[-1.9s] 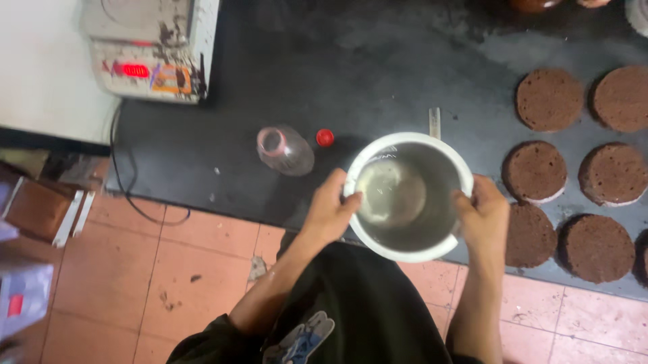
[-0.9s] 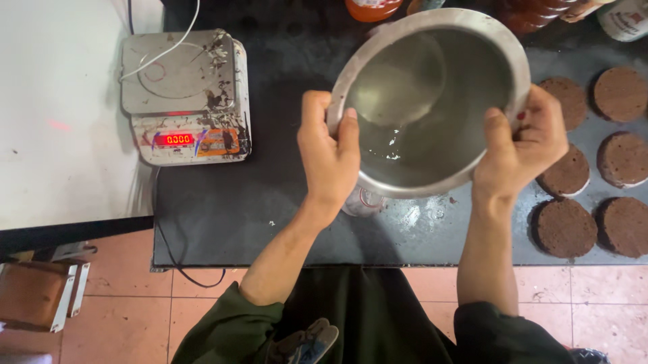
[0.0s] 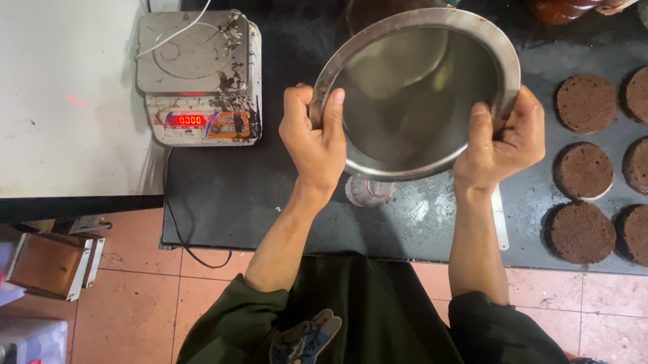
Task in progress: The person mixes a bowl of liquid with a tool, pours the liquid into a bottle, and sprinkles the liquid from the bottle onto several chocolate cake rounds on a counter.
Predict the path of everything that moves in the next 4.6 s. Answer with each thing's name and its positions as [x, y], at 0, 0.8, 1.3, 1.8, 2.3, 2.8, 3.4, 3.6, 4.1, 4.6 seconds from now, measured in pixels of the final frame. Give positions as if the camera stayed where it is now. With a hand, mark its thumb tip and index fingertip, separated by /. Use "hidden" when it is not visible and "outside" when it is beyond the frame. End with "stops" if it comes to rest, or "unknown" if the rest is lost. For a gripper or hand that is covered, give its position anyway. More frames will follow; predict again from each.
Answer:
steel pot: [415, 91] [417, 90] [419, 90] [421, 90] [424, 86] [427, 85] [428, 82] [430, 82] [432, 79] [435, 78]
right hand: [477, 102]/[503, 86] [482, 106]/[508, 88] [484, 107]/[513, 88] [487, 108]/[518, 90] [493, 105]/[523, 87] [496, 105]/[527, 88] [496, 105]/[525, 88] [497, 104]/[527, 87] [501, 102]/[531, 86] [505, 100]/[535, 83]

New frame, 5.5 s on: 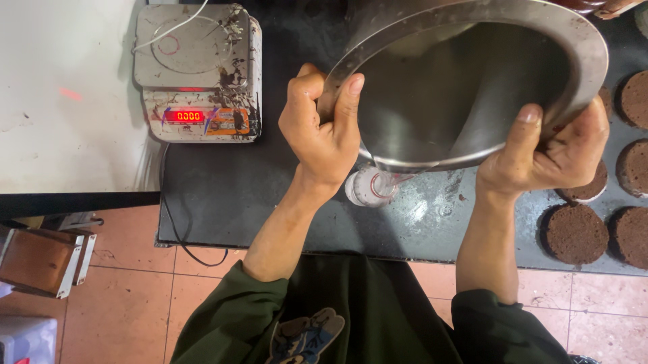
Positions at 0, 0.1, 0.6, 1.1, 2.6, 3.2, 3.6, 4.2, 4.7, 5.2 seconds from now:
steel pot: [462, 77] [463, 77] [466, 77] [471, 78] [472, 76] [415, 64] [358, 70] [339, 57] stops
clear plastic bottle: [372, 188] [372, 188] [372, 188] [372, 188] [372, 188] [372, 188] [372, 188] [372, 188] [390, 188] [392, 185]
red bottle cap: hidden hidden hidden hidden hidden hidden [389, 163] [427, 142] [430, 191] [456, 199]
left hand: [358, 77]/[332, 94] [358, 78]/[332, 94] [357, 79]/[331, 96] [357, 80]/[330, 99] [358, 85]/[326, 103] [333, 60]/[323, 60] [312, 90]/[304, 79] [319, 106]/[307, 104] [419, 201]/[416, 166] [437, 211]/[448, 180]
right hand: [533, 103]/[569, 85] [534, 104]/[574, 85] [536, 109]/[578, 88] [540, 109]/[582, 90] [542, 114]/[594, 91] [491, 63]/[513, 36] [426, 108]/[420, 94] [415, 155]/[419, 136] [418, 205]/[427, 180] [440, 215]/[451, 184]

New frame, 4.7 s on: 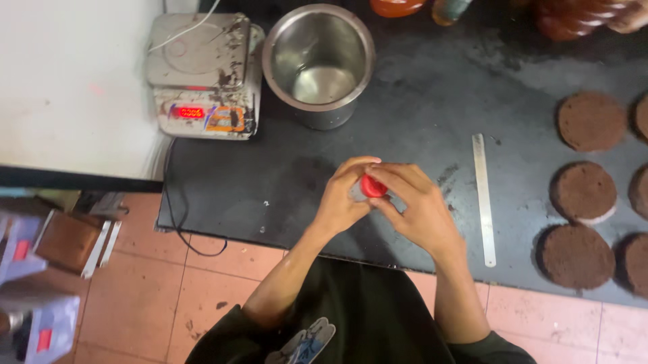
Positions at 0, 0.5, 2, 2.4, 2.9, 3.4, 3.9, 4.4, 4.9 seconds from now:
clear plastic bottle: [361, 189] [364, 186] [368, 191] [380, 189] [619, 285] outside outside outside outside
red bottle cap: [374, 185] [397, 194] [397, 212] [440, 206] [644, 319] outside outside outside outside
left hand: [381, 199]/[378, 166] [399, 211]/[407, 180] [391, 219]/[413, 189] [421, 212]/[437, 187] outside outside outside outside outside
right hand: [369, 201]/[376, 176] [391, 211]/[399, 181] [384, 209]/[416, 196] [419, 201]/[442, 200] [642, 306]/[602, 274] outside outside outside outside

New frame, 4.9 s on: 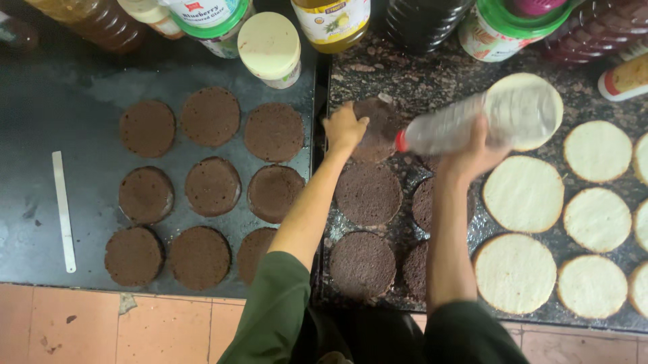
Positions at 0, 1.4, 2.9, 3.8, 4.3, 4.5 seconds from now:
clear plastic bottle: [481, 123] [462, 157] [360, 263] [327, 264] [381, 302] [384, 304]
red bottle cap: [401, 141] [387, 148] [286, 242] [269, 268] [317, 264] [313, 268]
chocolate cake round: [373, 129] [370, 116] stops
chocolate cake round: [261, 255] [261, 255] [264, 258] [264, 253] [265, 259] [247, 259]
left hand: [366, 122]/[357, 110] [347, 209]/[333, 179] [255, 251]/[255, 238] [301, 292]/[296, 255] [272, 254]/[274, 236] [271, 283]/[274, 268]
right hand: [482, 118]/[509, 113] [495, 165]/[473, 140] [368, 284]/[386, 247] [314, 280]/[359, 253] [396, 328]/[404, 288] [397, 333]/[408, 287]

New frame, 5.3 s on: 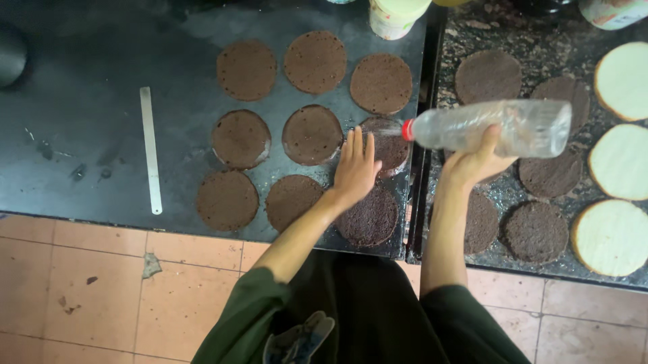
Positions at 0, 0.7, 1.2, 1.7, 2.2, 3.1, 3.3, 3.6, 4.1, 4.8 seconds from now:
clear plastic bottle: [491, 128] [493, 165] [494, 129] [494, 100] [509, 64] [488, 84] [491, 76] [497, 92] [415, 163] [331, 189]
red bottle cap: [408, 129] [401, 158] [406, 126] [406, 92] [417, 69] [398, 82] [405, 90] [410, 105] [336, 176] [269, 191]
chocolate cake round: [383, 146] [361, 149] [370, 153] stops
left hand: [381, 165]/[369, 134] [376, 193]/[382, 170] [386, 153]/[376, 120] [381, 149]/[370, 115] [384, 97]/[373, 65] [399, 155]/[392, 116] [390, 115]/[377, 77] [413, 128]/[406, 90] [309, 239]/[304, 203] [309, 211]/[298, 178]
right hand: [489, 129]/[521, 122] [510, 173]/[526, 154] [489, 134]/[528, 127] [511, 102]/[518, 95] [510, 63]/[541, 62] [502, 88]/[521, 88] [484, 79]/[518, 67] [493, 93]/[533, 88] [443, 175]/[434, 148] [323, 202]/[368, 180]

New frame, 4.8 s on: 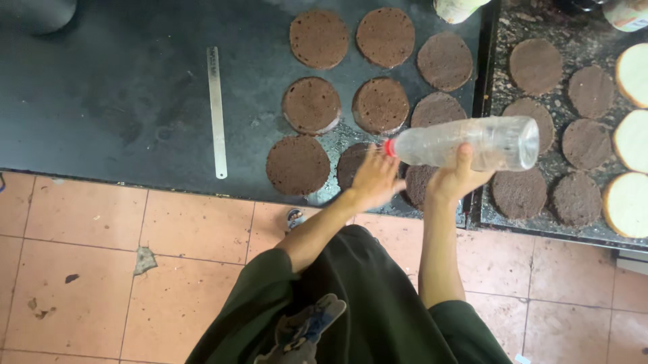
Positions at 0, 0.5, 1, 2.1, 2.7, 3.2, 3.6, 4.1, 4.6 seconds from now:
clear plastic bottle: [466, 144] [456, 172] [474, 164] [487, 195] [490, 160] [491, 84] [503, 126] [509, 104] [527, 80]
red bottle cap: [390, 148] [379, 161] [394, 163] [405, 176] [409, 153] [418, 106] [427, 125] [427, 100] [447, 86]
chocolate cake round: [363, 171] [364, 175] [366, 169] [373, 169] [387, 175] stops
chocolate cake round: [381, 105] [381, 105] [381, 105] [381, 105] [381, 105] [381, 105] [408, 116] [412, 96] [412, 96]
left hand: [399, 181]/[391, 148] [359, 168]/[353, 150] [369, 240]/[374, 197] [371, 169]/[360, 149] [389, 196]/[389, 160] [399, 138]/[392, 106] [399, 111]/[394, 105] [402, 175]/[405, 143] [419, 121]/[413, 86]
right hand: [468, 151]/[499, 138] [474, 178]/[473, 161] [488, 169]/[501, 155] [511, 204]/[505, 182] [503, 161]/[515, 154] [500, 81]/[524, 74] [525, 123]/[532, 120] [520, 101]/[536, 101] [529, 80]/[559, 81]

